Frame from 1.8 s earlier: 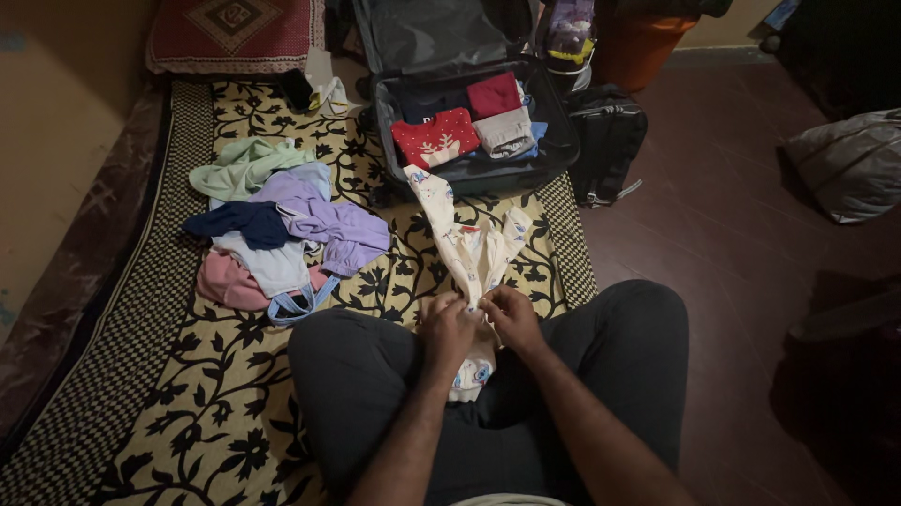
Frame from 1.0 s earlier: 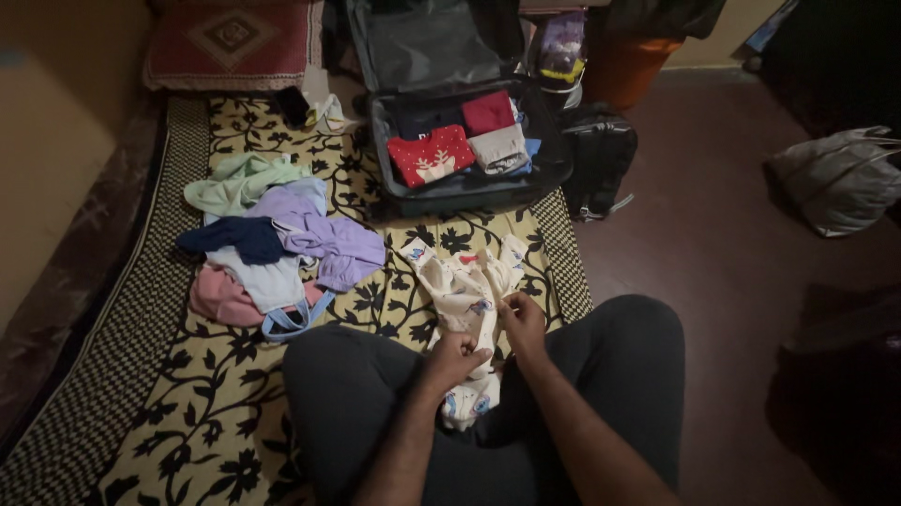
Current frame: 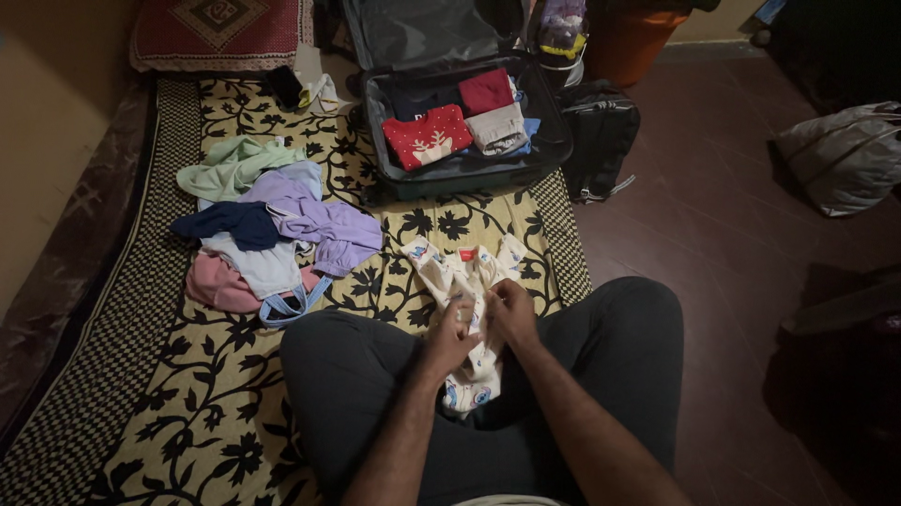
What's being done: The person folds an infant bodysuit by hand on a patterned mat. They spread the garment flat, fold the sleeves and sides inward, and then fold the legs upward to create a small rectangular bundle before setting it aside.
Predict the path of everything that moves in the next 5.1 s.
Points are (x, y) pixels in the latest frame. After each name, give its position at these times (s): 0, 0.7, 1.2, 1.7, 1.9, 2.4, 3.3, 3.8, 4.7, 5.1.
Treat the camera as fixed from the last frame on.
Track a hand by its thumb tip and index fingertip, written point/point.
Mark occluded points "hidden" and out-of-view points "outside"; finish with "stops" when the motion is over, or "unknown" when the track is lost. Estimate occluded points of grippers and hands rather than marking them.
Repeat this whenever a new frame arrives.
cream printed infant bodysuit: (474, 320) (479, 324) (482, 345) (478, 350) (478, 348) (477, 346) (487, 337) (459, 278) (474, 181) (481, 214)
left hand: (481, 339)/(472, 308) (494, 373)/(500, 346) (482, 332)/(479, 326) (459, 303)/(455, 290) (460, 303)/(457, 285) (443, 313)/(438, 269) (448, 298)/(449, 286) (411, 196)/(400, 202) (338, 111)/(339, 133) (385, 149)/(361, 110)
right hand: (490, 294)/(492, 296) (515, 277)/(514, 279) (500, 276)/(495, 277) (492, 290)/(484, 291) (495, 288)/(485, 296) (480, 298)/(477, 276) (533, 270)/(533, 265) (554, 222)/(545, 224) (710, 122)/(713, 126) (560, 119)/(578, 93)

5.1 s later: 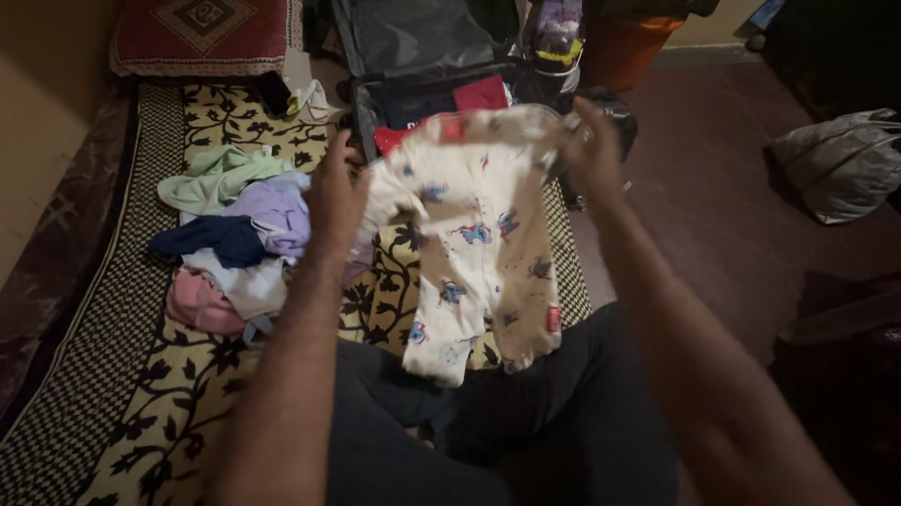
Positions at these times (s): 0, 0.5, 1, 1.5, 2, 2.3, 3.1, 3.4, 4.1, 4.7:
cream printed infant bodysuit: (476, 236) (467, 259) (466, 252) (468, 265) (466, 305) (468, 296) (447, 288) (471, 284) (487, 144) (468, 302)
left hand: (373, 172)/(347, 131) (445, 316)/(425, 282) (426, 297)/(425, 286) (442, 349)/(435, 323) (450, 374)/(438, 340) (465, 374)/(436, 309) (444, 339)/(427, 306) (381, 314)/(384, 280) (395, 155)/(400, 129) (430, 353)/(448, 340)
right hand: (557, 137)/(575, 110) (500, 306)/(500, 275) (506, 296)/(505, 283) (496, 345)/(497, 310) (494, 364)/(500, 324) (466, 328)/(470, 307) (469, 281)/(462, 226) (518, 279)/(524, 219) (603, 155)/(596, 90) (512, 349)/(495, 329)

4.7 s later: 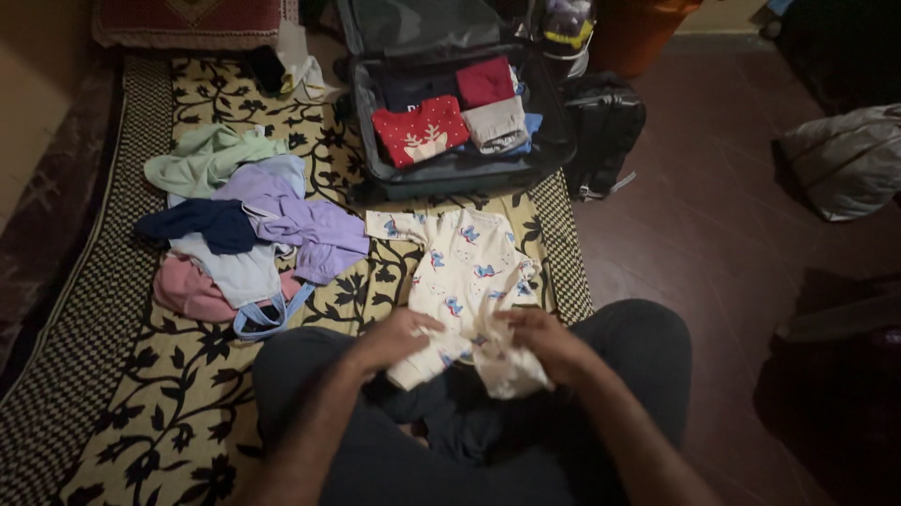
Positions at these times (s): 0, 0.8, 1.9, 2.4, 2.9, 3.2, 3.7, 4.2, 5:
left hand: (427, 338)/(445, 325) (404, 247)/(397, 211) (391, 230)/(380, 225) (384, 227)/(368, 222) (363, 234)/(359, 233) (367, 223)/(367, 219) (365, 236)/(355, 221) (434, 308)/(445, 241) (475, 352)/(480, 303)
right hand: (512, 335)/(494, 313) (528, 245)/(518, 232) (500, 223)/(506, 215) (518, 209)/(522, 199) (531, 212)/(537, 214) (544, 198)/(547, 201) (551, 218)/(557, 196) (497, 274)/(475, 244) (479, 295)/(465, 267)

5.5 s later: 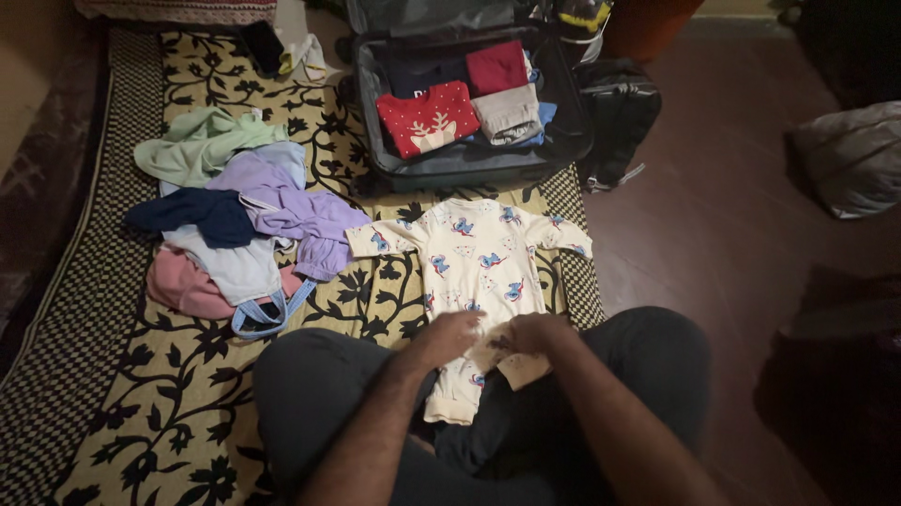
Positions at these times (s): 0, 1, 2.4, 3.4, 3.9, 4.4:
cream printed infant bodysuit: (481, 290) (482, 290) (478, 301) stops
left hand: (476, 335)/(485, 314) (460, 356)/(455, 303) (370, 245)/(373, 225) (440, 274)/(432, 245) (428, 296)/(415, 246) (444, 327)/(432, 286)
right hand: (509, 346)/(511, 342) (495, 355)/(491, 303) (494, 317)/(477, 291) (482, 271)/(480, 240) (485, 264)/(484, 242) (486, 260)/(489, 240)

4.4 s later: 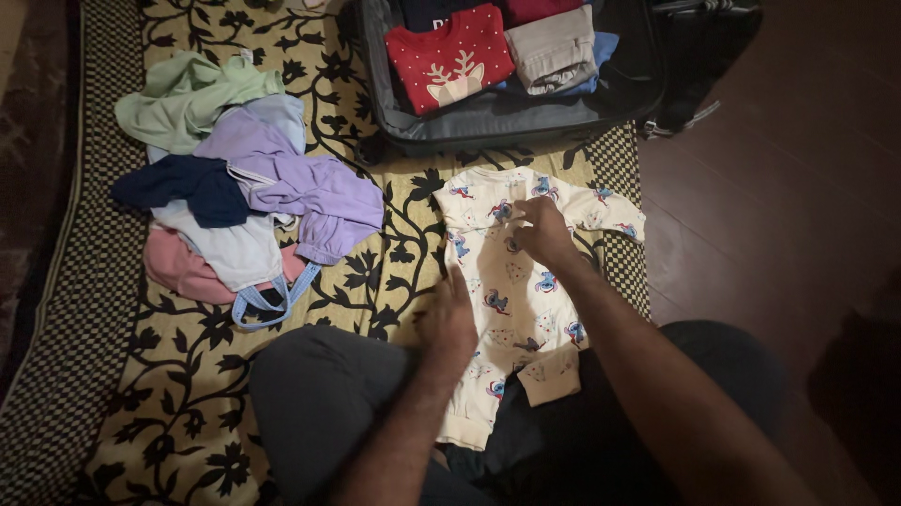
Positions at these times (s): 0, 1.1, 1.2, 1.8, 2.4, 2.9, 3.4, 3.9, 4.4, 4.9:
left hand: (465, 310)/(451, 264) (477, 363)/(481, 323) (482, 354)/(489, 321) (480, 342)/(486, 327) (457, 249)/(469, 220) (471, 229)/(465, 192) (462, 206)/(450, 178) (475, 231)/(475, 189) (452, 218)/(452, 197) (590, 381)/(590, 337)
right hand: (517, 229)/(523, 204) (523, 220)/(532, 195) (527, 221)/(529, 200) (530, 219)/(533, 199) (531, 206)/(536, 189) (487, 231)/(469, 208) (498, 238)/(483, 201) (510, 257)/(483, 206) (615, 218)/(636, 178) (611, 213)/(644, 200)

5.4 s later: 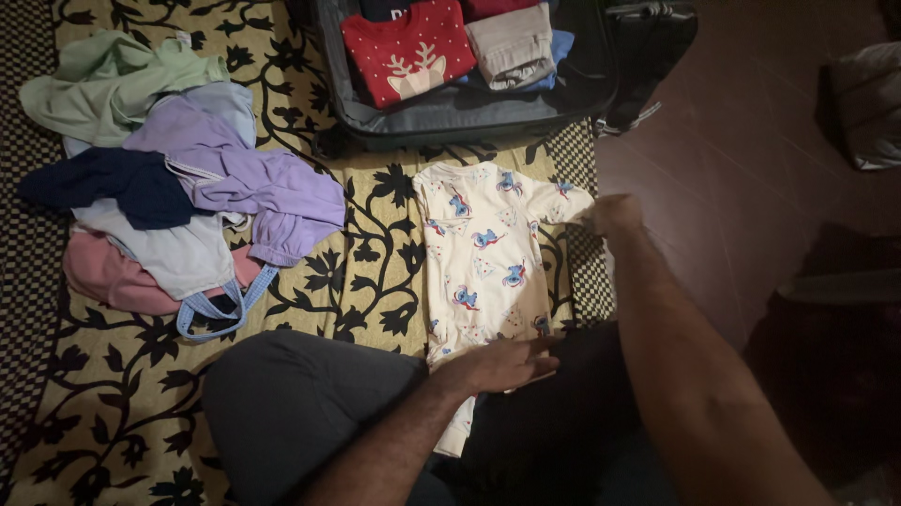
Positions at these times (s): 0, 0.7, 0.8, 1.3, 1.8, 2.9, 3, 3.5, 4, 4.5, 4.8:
left hand: (558, 363)/(558, 334) (496, 258)/(484, 230) (484, 250)/(462, 211) (487, 238)/(493, 228) (479, 230)/(464, 198) (474, 208)/(457, 177) (475, 207)/(464, 180) (468, 203)/(451, 179) (465, 209)/(449, 179) (450, 208)/(446, 189) (438, 217)/(434, 196)
right hand: (593, 222)/(604, 221) (541, 183)/(540, 166) (522, 184)/(519, 165) (522, 211)/(512, 189) (534, 264)/(541, 256) (526, 324)/(535, 321) (527, 326)/(536, 323) (523, 353)/(534, 321) (505, 355)/(511, 337) (510, 221)/(505, 188) (500, 222)/(487, 185)

